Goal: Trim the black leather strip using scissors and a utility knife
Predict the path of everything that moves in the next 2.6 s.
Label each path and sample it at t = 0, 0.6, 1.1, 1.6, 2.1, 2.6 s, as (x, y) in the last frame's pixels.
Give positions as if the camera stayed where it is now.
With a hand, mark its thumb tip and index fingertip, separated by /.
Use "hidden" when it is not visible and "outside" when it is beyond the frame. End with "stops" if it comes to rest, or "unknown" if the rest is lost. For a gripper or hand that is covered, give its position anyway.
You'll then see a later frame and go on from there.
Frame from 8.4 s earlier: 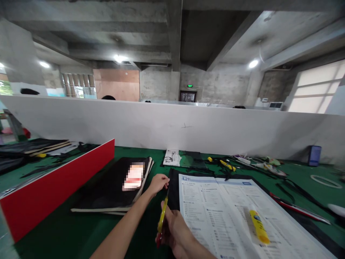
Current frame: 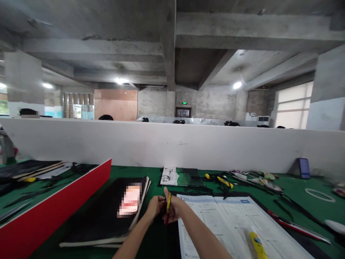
scissors with red and yellow handles: (168, 205) (167, 205) (182, 183) (230, 193) (236, 205) (242, 212)
left hand: (169, 199)/(168, 200) (167, 198)/(166, 199) (161, 191)/(159, 191) (177, 211)/(177, 200) (178, 217)/(173, 198) (171, 210)/(173, 198)
right hand: (167, 186)/(158, 210) (161, 196)/(159, 208) (175, 176)/(174, 184) (222, 193)/(227, 198) (238, 209)/(244, 209) (241, 211)/(245, 213)

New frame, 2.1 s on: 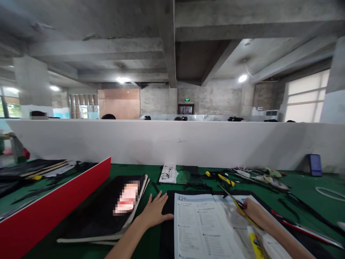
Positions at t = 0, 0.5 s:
scissors with red and yellow handles: (236, 204) (242, 211)
left hand: (173, 216)/(170, 196) (167, 208)/(170, 197)

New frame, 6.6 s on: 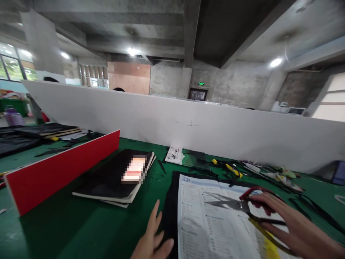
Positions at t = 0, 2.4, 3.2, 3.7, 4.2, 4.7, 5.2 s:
scissors with red and yellow handles: (247, 208) (169, 154) (218, 178) (210, 182) stops
red and silver utility knife: hidden hidden (294, 208) (253, 187) (219, 170) (186, 175) (181, 176)
left hand: (169, 224)/(155, 199) (166, 187)/(167, 184) (172, 183)/(169, 186) (170, 183)/(169, 183) (168, 186)/(170, 187) stops
right hand: (257, 218)/(248, 201) (176, 157)/(170, 160) (231, 203)/(227, 194) unknown

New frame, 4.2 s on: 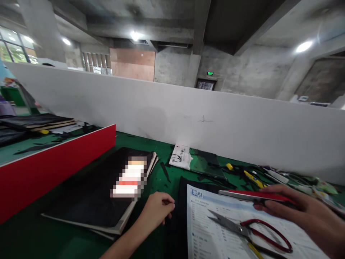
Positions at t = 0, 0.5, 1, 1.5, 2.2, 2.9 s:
red and silver utility knife: (256, 197) (207, 209) (195, 204) (194, 212) (198, 214) (198, 221)
right hand: (262, 200)/(260, 194) (211, 203)/(212, 219) (201, 204)/(205, 214) (198, 207)/(189, 201) (204, 214)/(192, 204) (205, 230)/(193, 211)

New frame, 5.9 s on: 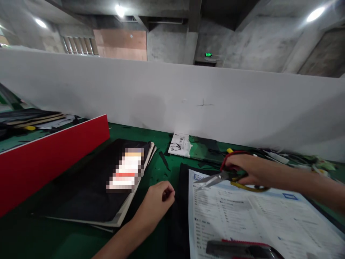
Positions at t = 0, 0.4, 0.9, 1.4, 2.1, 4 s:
scissors with red and yellow handles: (226, 176) (186, 153) (175, 162) (175, 165) (176, 165) (249, 192)
red and silver utility knife: (244, 250) (244, 250) hidden hidden hidden (229, 211)
right hand: (239, 177)/(230, 172) (194, 146)/(184, 151) (180, 149)/(172, 159) (182, 153)/(173, 164) (183, 153)/(177, 163) (233, 216)/(227, 206)

